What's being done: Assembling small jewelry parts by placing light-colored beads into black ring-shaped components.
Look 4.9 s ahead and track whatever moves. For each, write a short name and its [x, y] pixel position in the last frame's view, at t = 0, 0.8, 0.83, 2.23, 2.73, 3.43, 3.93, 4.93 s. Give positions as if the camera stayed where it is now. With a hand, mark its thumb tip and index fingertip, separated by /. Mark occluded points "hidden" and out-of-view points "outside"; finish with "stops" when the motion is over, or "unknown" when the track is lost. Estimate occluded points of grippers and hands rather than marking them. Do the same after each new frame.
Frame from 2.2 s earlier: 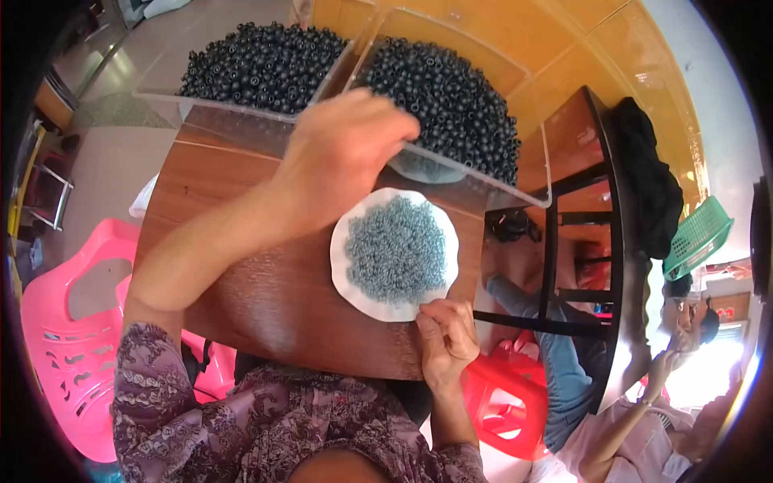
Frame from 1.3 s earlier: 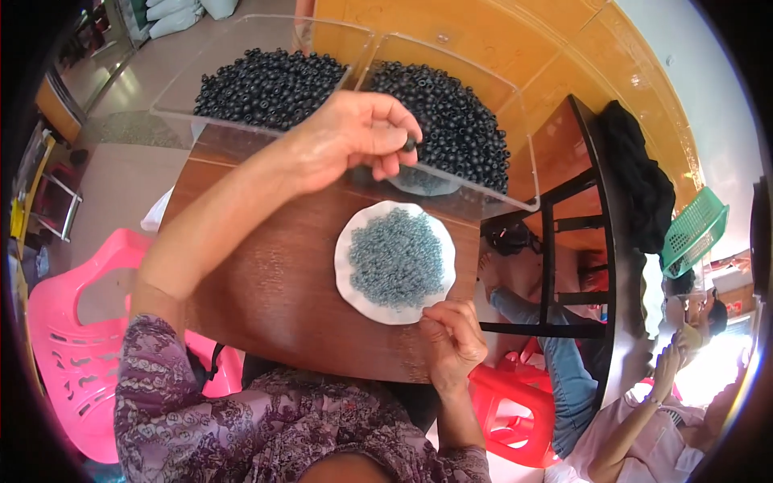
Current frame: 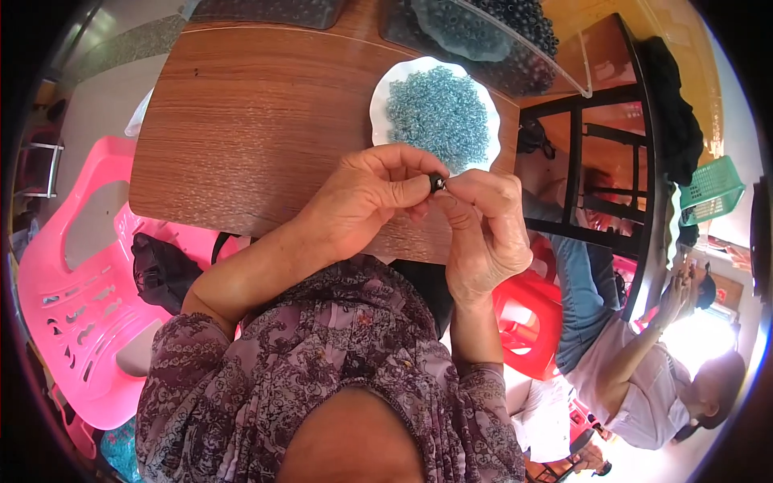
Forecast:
black ring-shaped bead: [436, 182] [427, 163] [427, 164] [412, 161] [412, 162] [412, 161] [410, 158] [421, 162]
small black cap: hidden hidden hidden hidden hidden [489, 8] [488, 33] [480, 121]
left hand: [426, 179]/[440, 170] [420, 158]/[433, 160] [418, 157]/[431, 159] [409, 158]/[416, 161] [407, 160]/[416, 163] [407, 161]/[417, 160] [405, 157]/[416, 159] [413, 159]/[425, 158]
right hand: [441, 196]/[456, 185] [455, 174]/[462, 151] [462, 169]/[472, 146] [512, 10]/[506, 5] [498, 14]/[494, 4] [494, 7]/[490, 1] outside [484, 126]/[481, 104]

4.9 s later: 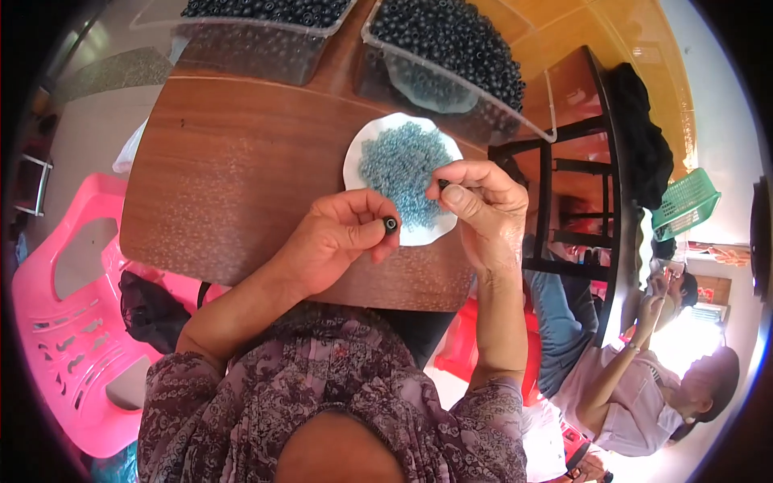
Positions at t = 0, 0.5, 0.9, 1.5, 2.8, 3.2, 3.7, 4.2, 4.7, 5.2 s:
black ring-shaped bead: [390, 225] [404, 242] [412, 253] [418, 260] [424, 258] [423, 260] [419, 257] [345, 218] hidden hidden
small black cap: [443, 185] [423, 242] [423, 253] [430, 261] hidden hidden hidden hidden hidden hidden
left hand: [383, 223]/[394, 220] [398, 244]/[406, 234] [403, 255]/[412, 242] [417, 268]/[421, 254] [409, 253]/[415, 249] [411, 256]/[413, 257] [409, 251]/[411, 254] [341, 220]/[345, 208] outside [334, 130]/[343, 99]
right hand: [446, 190]/[444, 169] [424, 250]/[430, 234] [428, 260]/[433, 249] [429, 269]/[436, 255] [415, 269]/[435, 248] [419, 266]/[435, 247] [412, 258]/[431, 249] [414, 265]/[426, 246] [402, 246]/[414, 232] [408, 251]/[415, 244]

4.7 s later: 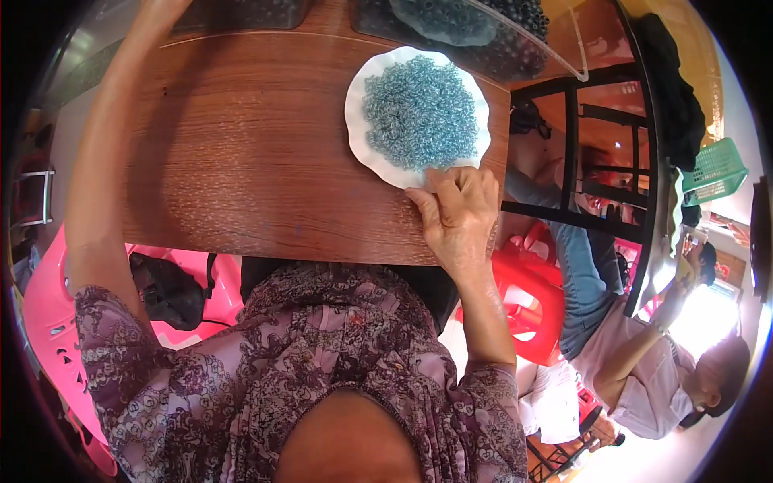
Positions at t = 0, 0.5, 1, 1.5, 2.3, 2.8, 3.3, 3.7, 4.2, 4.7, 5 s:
black ring-shaped bead: hidden hidden hidden hidden outside [421, 74] [434, 105] [421, 123] [416, 133] [419, 149] [416, 155]
small pale blue bead: hidden hidden hidden hidden [462, 143] [448, 86] [453, 108] hidden hidden hidden hidden
left hand: outside [329, 61]/[335, 25] outside [442, 3]/[450, 3] outside [409, 70]/[427, 69] [427, 111]/[435, 96] [408, 121]/[427, 115] [402, 134]/[422, 125] [400, 145]/[420, 139] [400, 156]/[414, 146]
right hand: [420, 192]/[434, 177] [427, 198]/[435, 190] [433, 198]/[442, 191] [444, 196]/[454, 189] [457, 158]/[468, 151] [446, 97]/[465, 87] [442, 112]/[466, 108] [440, 134]/[464, 129] [428, 146]/[434, 129] [430, 166]/[428, 137] [426, 167]/[432, 141]

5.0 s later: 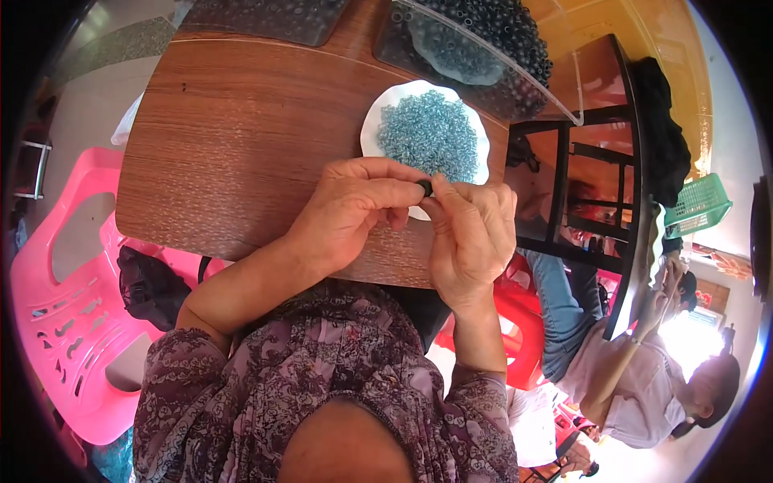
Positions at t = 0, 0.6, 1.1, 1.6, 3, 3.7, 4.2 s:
black ring-shaped bead: [424, 187] [422, 180] [421, 179] [419, 180] [412, 199] [419, 203] [422, 205]
small black cap: hidden hidden [451, 211] [433, 204] stops
left hand: [410, 186]/[422, 178] [407, 177]/[426, 175] [407, 177]/[424, 176] [406, 178]/[421, 173] [408, 201]/[416, 193] [415, 209]/[420, 196] [419, 213]/[422, 198]
right hand: [432, 199]/[442, 176] [418, 212]/[437, 170] [452, 206]/[473, 173] [435, 204]/[444, 191] [444, 202]/[442, 190] [437, 202]/[441, 191] [435, 205]/[436, 197]

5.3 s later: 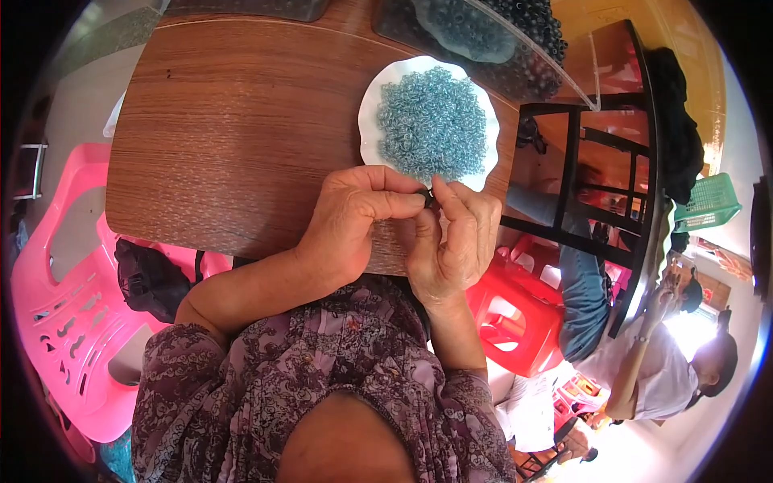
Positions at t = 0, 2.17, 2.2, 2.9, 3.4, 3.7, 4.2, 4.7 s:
small pale blue bead: hidden hidden hidden hidden [457, 228] [463, 231] [462, 229] [479, 234]
left hand: [414, 199]/[418, 191] outside outside [409, 102]/[436, 83] [477, 50]/[506, 45] [523, 29]/[524, 25] [534, 11]/[536, 10] [438, 73]/[455, 86]
right hand: [425, 202]/[443, 178] [413, 212]/[429, 194] [413, 211]/[428, 194] [461, 234]/[468, 225] [462, 235]/[468, 233] [462, 239]/[471, 239] [461, 236]/[468, 234] [477, 239]/[483, 239]

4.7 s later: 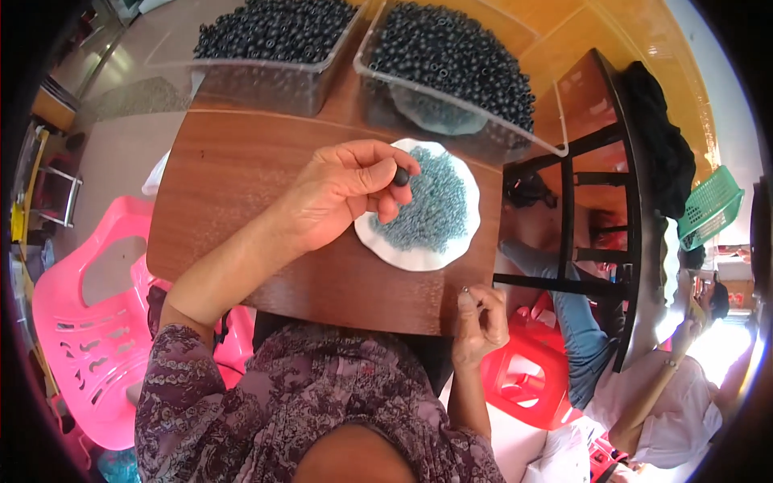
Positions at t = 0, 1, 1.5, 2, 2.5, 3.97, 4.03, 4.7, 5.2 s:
black ring-shaped bead: [400, 176] [392, 250] [390, 244] [392, 240] [387, 240] [385, 231] [385, 231] [396, 237] [400, 267]
small pale blue bead: [465, 290] [423, 264] [395, 247] hidden hidden hidden hidden hidden hidden
small black cap: hidden hidden hidden hidden hidden hidden hidden [420, 230] [412, 273]
left hand: [390, 160]/[409, 167] [385, 247]/[397, 240] [382, 240]/[394, 234] [382, 236]/[396, 230] [380, 235]/[395, 230] [379, 230]/[391, 228] [379, 230]/[391, 228] [389, 236]/[400, 231] [394, 273]/[404, 257]
right hand: [464, 295]/[469, 294] [404, 255]/[406, 248] [401, 255]/[407, 246] [392, 253]/[397, 237] [391, 255]/[394, 236] [461, 88]/[449, 80] [461, 87]/[449, 78] [419, 240]/[424, 223] [413, 282]/[422, 269]

